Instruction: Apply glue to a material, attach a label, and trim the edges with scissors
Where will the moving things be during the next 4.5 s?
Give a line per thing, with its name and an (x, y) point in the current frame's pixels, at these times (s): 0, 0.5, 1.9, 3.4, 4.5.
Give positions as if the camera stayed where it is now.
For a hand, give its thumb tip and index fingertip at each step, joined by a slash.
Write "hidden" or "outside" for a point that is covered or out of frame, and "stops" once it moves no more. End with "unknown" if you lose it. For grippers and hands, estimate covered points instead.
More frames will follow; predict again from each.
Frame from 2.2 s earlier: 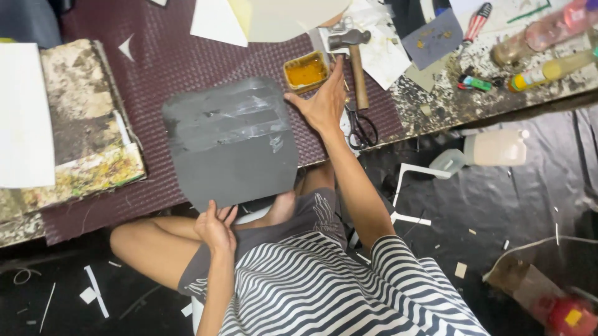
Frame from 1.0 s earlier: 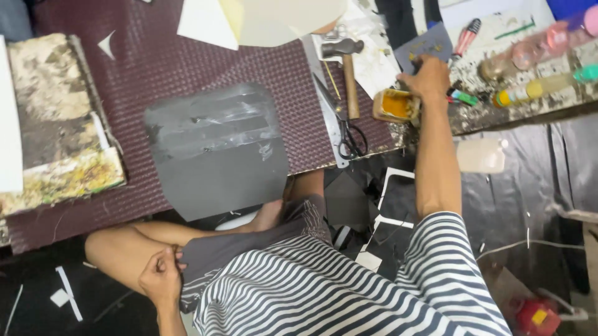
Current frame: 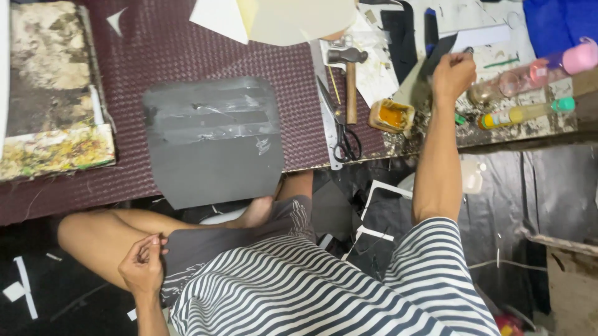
small gray square scrap: (437, 56) (410, 95) (414, 117) (394, 109) (394, 109)
left hand: (157, 240)/(157, 237) (355, 126)/(351, 121) (196, 229)/(196, 221) (155, 192)/(146, 180) (45, 169)/outside
right hand: (450, 56)/(448, 60) (450, 99)/(447, 100) (376, 92)/(390, 73) (250, 178)/(252, 159) (271, 184)/(270, 175)

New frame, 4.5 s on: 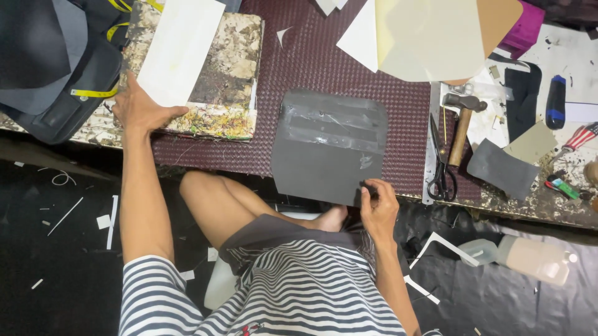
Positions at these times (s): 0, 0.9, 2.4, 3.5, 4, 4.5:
white BEAUTEE HOUSE card: (180, 49) (181, 58) (201, 81) (268, 152) (354, 151) (390, 130)
left hand: (187, 111)/(128, 70) (160, 113)/(104, 80) (188, 129)/(138, 74) (220, 183)/(182, 161) (294, 163)/(292, 148) (311, 157)/(303, 143)
right hand: (365, 191)/(367, 183) (362, 193)/(364, 185) (312, 209)/(319, 185) (307, 173)/(310, 174) (390, 181)/(394, 183) (422, 160)/(422, 164)

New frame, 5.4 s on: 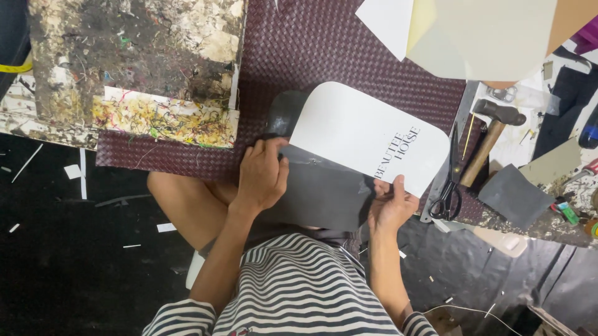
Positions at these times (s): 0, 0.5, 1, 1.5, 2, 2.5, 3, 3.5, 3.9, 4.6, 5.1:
white BEAUTEE HOUSE card: (370, 136) (350, 133) (338, 137) (338, 137) (337, 137) (337, 137) (340, 137) (341, 137) (339, 139) (337, 136) (337, 134)
left hand: (287, 160)/(287, 144) (271, 144)/(257, 135) (270, 137)/(259, 129) (266, 136)/(260, 131) (264, 135)/(259, 130) (271, 126)/(263, 116) (277, 105)/(272, 88) (274, 103)/(273, 87) (270, 102)/(271, 85) (276, 104)/(270, 85) (275, 104)/(270, 85)
right hand: (404, 180)/(401, 184) (390, 172)/(387, 177) (377, 170)/(375, 175) (378, 167)/(377, 173) (377, 166)/(377, 171) (378, 166)/(375, 171) (377, 166)/(375, 171) (377, 171)/(376, 176) (378, 176)/(377, 181) (377, 167)/(378, 172) (377, 165)/(377, 169)

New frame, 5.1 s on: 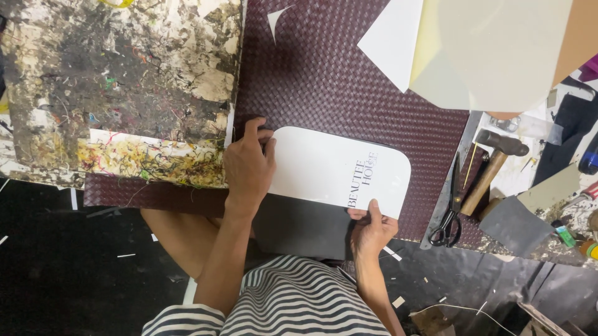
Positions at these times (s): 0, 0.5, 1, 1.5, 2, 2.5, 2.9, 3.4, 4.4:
large dark gray rounded panel: (306, 210) (306, 210) (306, 210) (306, 210) (306, 210) (306, 210) (306, 210) (306, 210) (309, 228)
white BEAUTEE HOUSE card: (337, 171) (337, 170) (336, 170) (337, 167) (335, 170) (338, 172) (339, 174) (340, 174) (337, 196)
left hand: (272, 141)/(266, 121) (272, 141)/(267, 116) (268, 143)/(273, 113) (254, 159)/(252, 138) (261, 184)/(249, 180) (268, 183)/(260, 174) (289, 129)/(299, 119) (278, 131)/(291, 121) (275, 170)/(289, 162)
right hand: (378, 199)/(378, 203) (377, 197)/(377, 201) (377, 198)/(377, 203) (378, 197)/(378, 200) (378, 195)/(379, 199) (380, 201)/(381, 205) (374, 205)/(371, 207) (378, 206)/(373, 207) (378, 214)/(380, 213)

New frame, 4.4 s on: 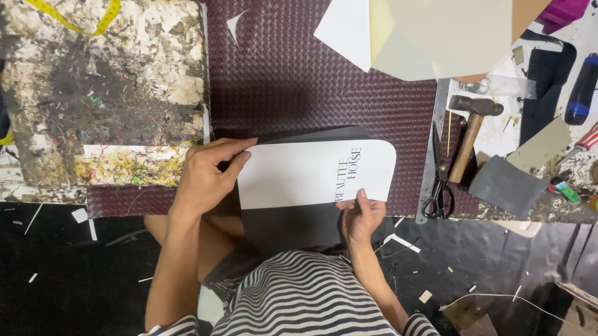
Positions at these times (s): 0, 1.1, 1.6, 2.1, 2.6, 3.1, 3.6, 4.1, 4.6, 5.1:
large dark gray rounded panel: (297, 213) (296, 223) (340, 213) (349, 207) (347, 203) (348, 204) (348, 202) stops
white BEAUTEE HOUSE card: (316, 175) (291, 185) (322, 183) (319, 180) (317, 179) (317, 181) (318, 181) (317, 180) (319, 179) (315, 184)
left hand: (246, 153)/(256, 143) (218, 189)/(221, 183) (265, 225)/(264, 221) (270, 219)/(266, 213) (271, 219)/(265, 213) (272, 221)/(266, 215) (273, 221)/(268, 216) (258, 219)/(255, 215) (283, 184)/(293, 180) (303, 140)/(304, 128)
right hand: (364, 191)/(367, 190) (345, 182)/(348, 179) (364, 152)/(368, 146) (362, 145)/(369, 135) (365, 139)/(373, 130) (362, 140)/(371, 133) (362, 141)/(371, 134) (360, 144)/(369, 135) (359, 143)/(367, 135) (354, 150)/(364, 141)

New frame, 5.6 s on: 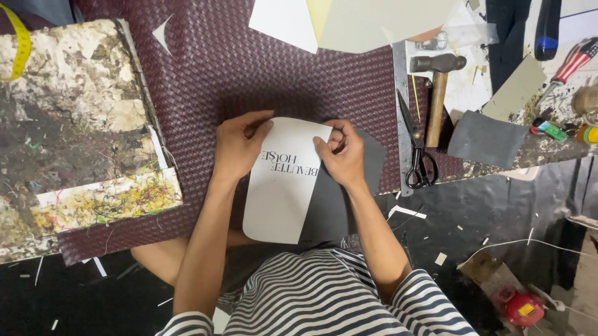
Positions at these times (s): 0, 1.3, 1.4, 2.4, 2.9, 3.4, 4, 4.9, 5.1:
large dark gray rounded panel: (325, 185) (301, 175) (300, 174) (289, 115) stops
white BEAUTEE HOUSE card: (284, 180) (260, 178) (259, 177) (288, 161) stops
left hand: (267, 125)/(270, 118) (225, 129)/(225, 120) (225, 129)/(223, 120) (302, 238)/(289, 205) (263, 202)/(265, 177) (277, 172)/(271, 145) (276, 173)/(267, 140) (267, 181)/(256, 148) (238, 230)/(234, 212)
right hand: (319, 141)/(327, 126) (352, 208)/(356, 222) (347, 213)/(350, 211) (291, 230)/(294, 202) (299, 202)/(303, 175) (279, 179)/(293, 145) (302, 133)/(328, 97) (276, 158)/(299, 113) (274, 157)/(296, 118)

